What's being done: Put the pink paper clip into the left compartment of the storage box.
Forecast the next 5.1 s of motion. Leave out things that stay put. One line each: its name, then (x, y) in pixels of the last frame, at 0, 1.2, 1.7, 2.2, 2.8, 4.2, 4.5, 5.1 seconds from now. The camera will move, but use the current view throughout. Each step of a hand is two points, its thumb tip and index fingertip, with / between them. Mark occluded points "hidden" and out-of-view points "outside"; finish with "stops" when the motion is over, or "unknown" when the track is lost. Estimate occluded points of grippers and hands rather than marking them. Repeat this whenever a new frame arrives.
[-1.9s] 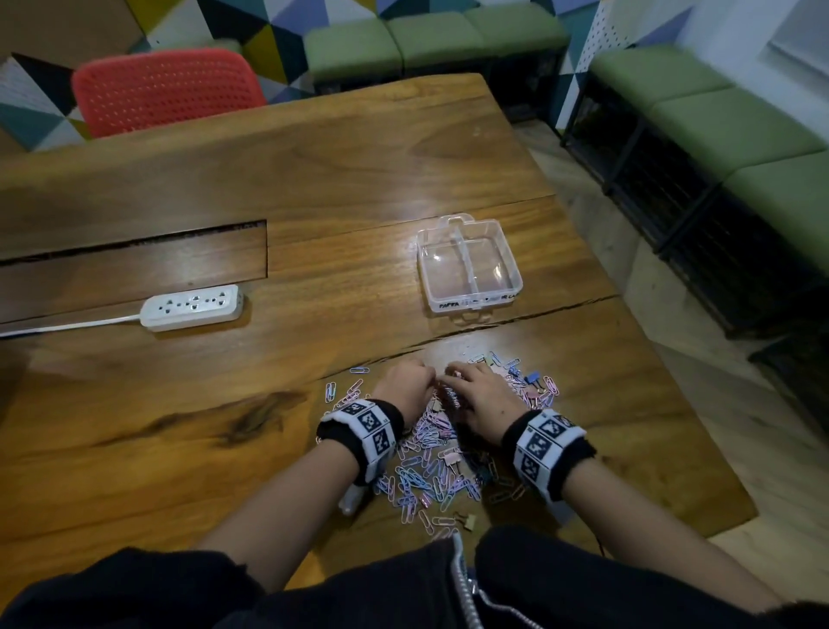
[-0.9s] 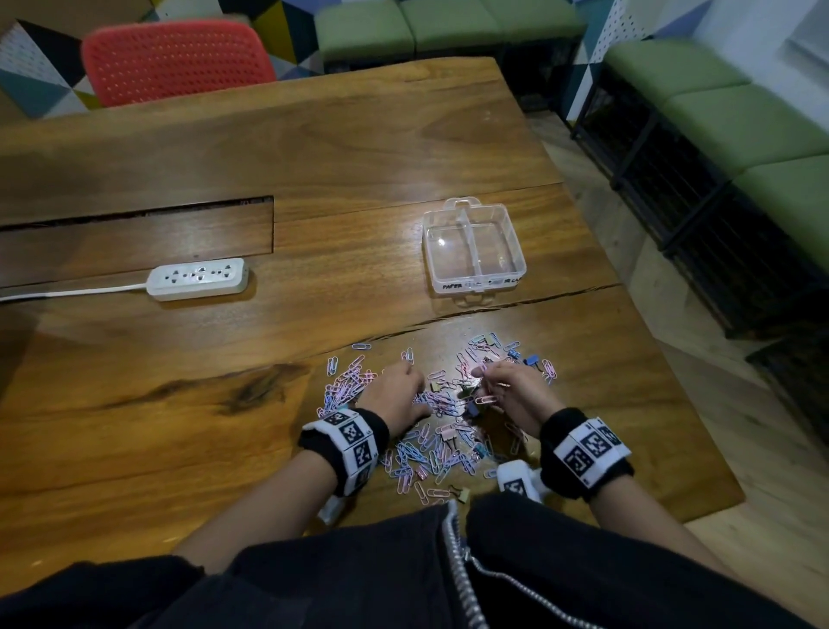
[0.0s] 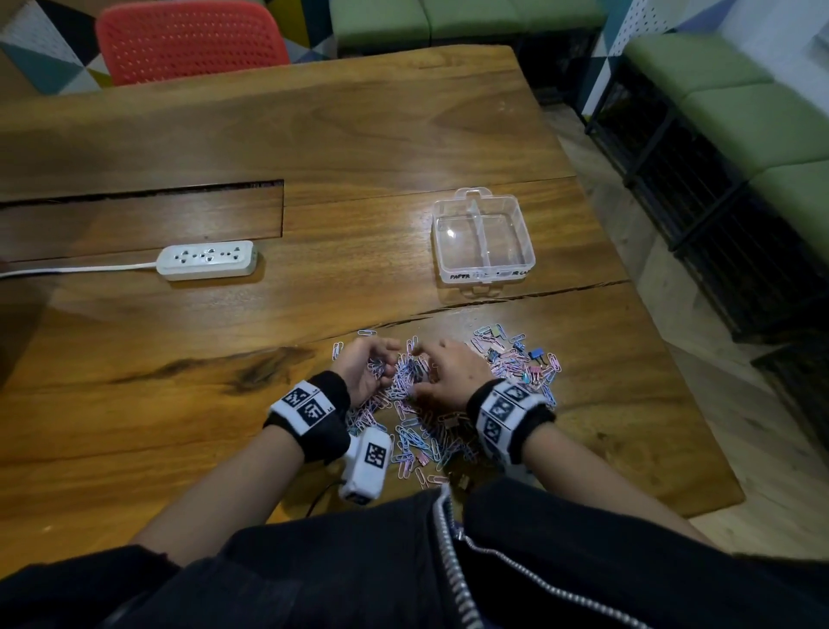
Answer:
bunch of pastel paper clips: (378, 367) (386, 385) hidden hidden hidden hidden hidden hidden
bunch of pastel paper clips: hidden hidden hidden (509, 415) hidden (537, 388) (557, 386) (545, 350)
left hand: (387, 354)/(398, 348) (387, 364)/(392, 371) (405, 468)/(399, 415) (432, 412)/(419, 400) (455, 449)/(426, 400) (497, 372)/(472, 351) (503, 373)/(474, 347) (476, 333)/(470, 346)
right hand: (405, 390)/(414, 358) (427, 380)/(438, 401) (410, 410)/(419, 406) (500, 391)/(497, 401) (496, 435)/(510, 445) (530, 379)/(531, 380) (547, 358)/(537, 369) (503, 370)/(514, 367)

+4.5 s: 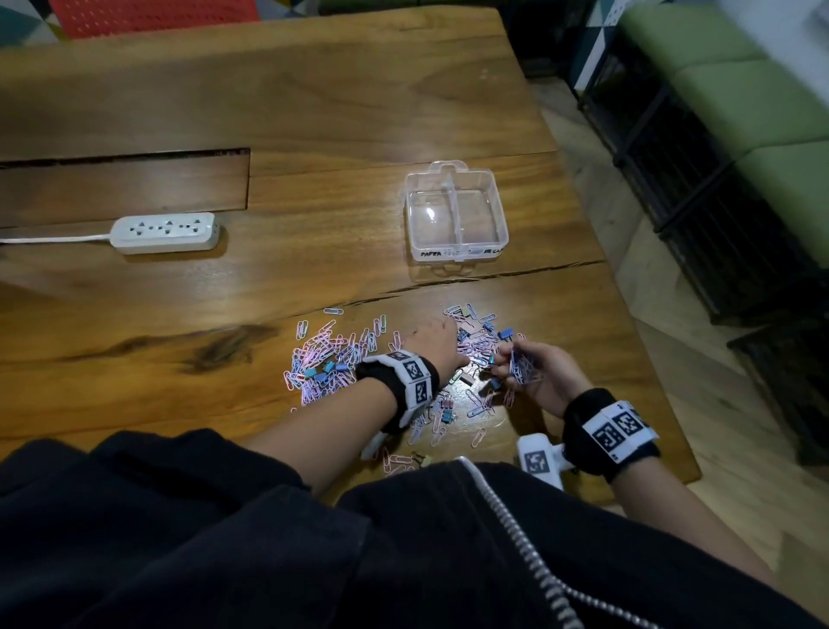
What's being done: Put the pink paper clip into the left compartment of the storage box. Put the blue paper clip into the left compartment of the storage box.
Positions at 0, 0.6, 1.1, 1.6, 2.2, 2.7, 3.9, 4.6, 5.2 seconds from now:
bunch of pastel paper clips: (521, 367) (509, 333) (500, 303) (435, 216) (428, 224) stops
bunch of pink and blue paper clips: hidden hidden hidden hidden hidden hidden (485, 355) (512, 364) (536, 373)
left hand: (471, 353)/(444, 327) (442, 312)/(435, 326) (436, 212)/(442, 221) (387, 231)/(391, 220) (369, 340)/(366, 312) (401, 370)/(410, 318) (424, 372)/(426, 343) (414, 347)/(403, 350) (440, 309)/(439, 325)
right hand: (513, 339)/(501, 350) (470, 350)/(482, 347) (480, 305)/(487, 316) (436, 203)/(440, 209) (485, 299)/(472, 287) (441, 344)/(433, 327) (480, 332)/(465, 328) (447, 363)/(451, 361) (532, 368)/(546, 362)

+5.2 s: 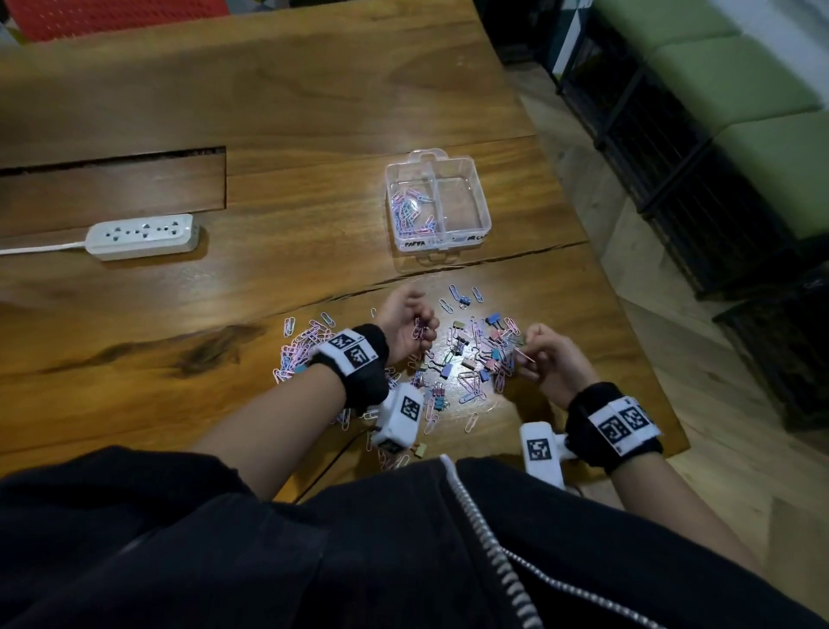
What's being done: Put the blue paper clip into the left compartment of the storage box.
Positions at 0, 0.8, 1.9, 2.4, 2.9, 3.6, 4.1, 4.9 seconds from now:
bunch of pink and blue paper clips: (525, 355) hidden (553, 354) hidden hidden (542, 370) (547, 366) (554, 360)
bunch of pink and blue paper clips: (421, 329) hidden (453, 359) hidden hidden (448, 353) hidden hidden
left hand: (426, 298)/(427, 313) (486, 361)/(476, 332) (464, 340)/(467, 346) (483, 396)/(477, 382) (480, 408)/(475, 388) (462, 336)/(460, 342) (468, 374)/(465, 357) (478, 303)/(485, 318)
right hand: (521, 350)/(534, 343) (489, 384)/(511, 358) (552, 342)/(547, 327) (533, 320)/(537, 332) (516, 353)/(529, 360) (536, 336)/(528, 347) (495, 364)/(504, 361) (543, 339)/(539, 349)

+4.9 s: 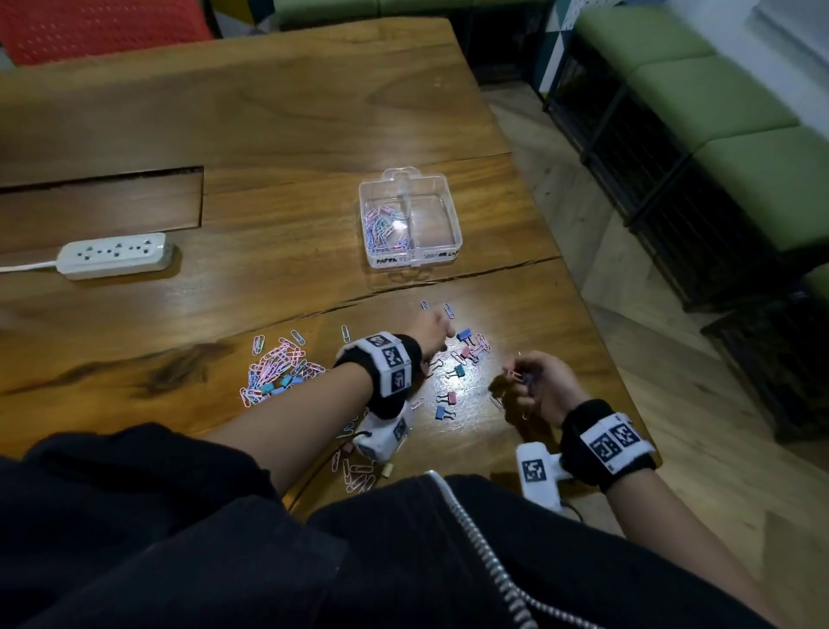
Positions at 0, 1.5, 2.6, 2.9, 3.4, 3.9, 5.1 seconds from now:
bunch of pink and blue paper clips: (521, 377) hidden (494, 316) (487, 327) hidden hidden (491, 288)
left hand: (446, 320)/(452, 335) (442, 342)/(428, 336) (419, 322)/(427, 303) (413, 326)/(404, 326) (417, 294)/(410, 297) (406, 317)/(396, 322) (419, 295)/(422, 296)
right hand: (511, 356)/(506, 366) (468, 357)/(479, 348) (492, 311)/(482, 302) (473, 311)/(475, 316) (426, 333)/(441, 334) (463, 315)/(454, 327) (476, 280)/(484, 279)

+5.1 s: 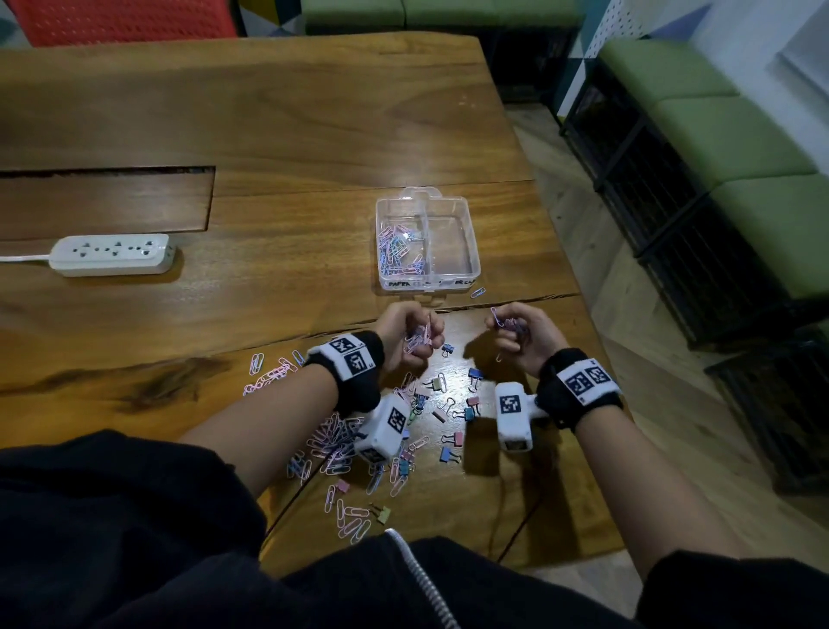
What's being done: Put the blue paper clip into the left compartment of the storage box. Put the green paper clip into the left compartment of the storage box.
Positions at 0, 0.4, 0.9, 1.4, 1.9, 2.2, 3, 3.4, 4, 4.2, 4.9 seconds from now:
bunch of pink and blue paper clips: (510, 326) (513, 308) (478, 301) (441, 278) (395, 250) (395, 250) hidden hidden hidden hidden hidden
bunch of pink and blue paper clips: (418, 338) (410, 329) (399, 317) (400, 245) (394, 255) hidden hidden hidden hidden hidden hidden
pink paper clip: hidden hidden hidden hidden hidden hidden (402, 391) (414, 302) hidden hidden hidden
small bunch of paper clips: hidden hidden hidden hidden hidden hidden hidden (350, 395) (366, 265) hidden hidden
left hand: (434, 327)/(437, 329) (450, 381)/(441, 370) (409, 301)/(414, 301) (396, 195)/(398, 228) (342, 360)/(366, 344) (345, 385)/(359, 377) (366, 436)/(373, 425) (358, 408)/(354, 404) (376, 267)/(368, 262) (394, 232)/(392, 236) (364, 443)/(395, 404)
right hand: (494, 314)/(504, 315) (500, 281)/(493, 292) (473, 301)/(482, 302) (437, 301)/(443, 304) (402, 224)/(396, 243) (449, 330)/(430, 324) (403, 393)/(414, 387) (409, 310)/(416, 313) (427, 251)/(416, 252) (438, 337)/(430, 338) (420, 408)/(422, 380)

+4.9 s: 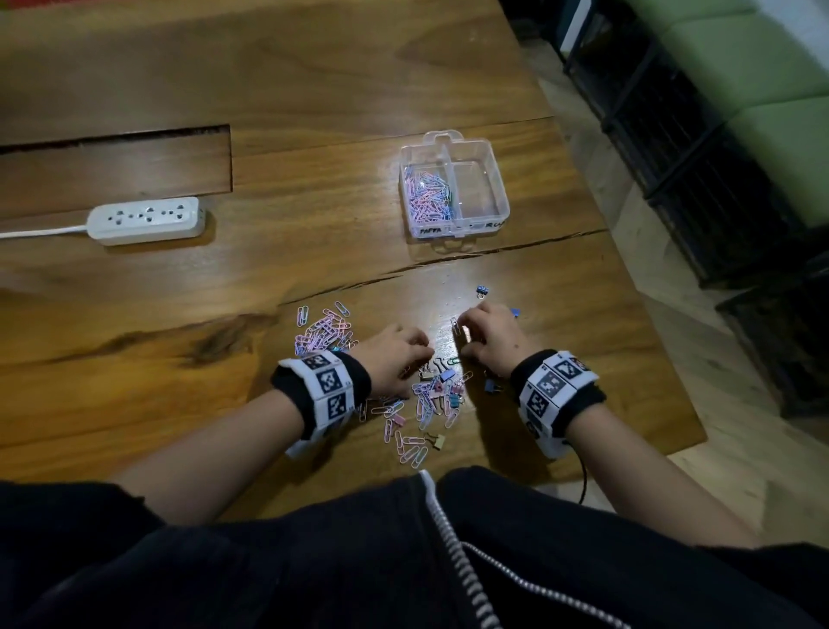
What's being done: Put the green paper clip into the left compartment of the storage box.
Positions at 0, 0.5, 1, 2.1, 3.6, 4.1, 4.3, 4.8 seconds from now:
left hand: (414, 381)/(437, 345) (415, 362)/(413, 354) (434, 397)/(426, 369) (445, 395)/(437, 357) (423, 336)/(428, 343) (458, 397)/(444, 385) (445, 387)/(439, 378) (438, 373)/(433, 366)
right hand: (461, 347)/(461, 322) (456, 347)/(460, 325) (456, 339)/(448, 330) (442, 410)/(458, 372) (488, 393)/(474, 374) (465, 393)/(480, 381) (472, 385)/(478, 387) (487, 382)/(476, 384)

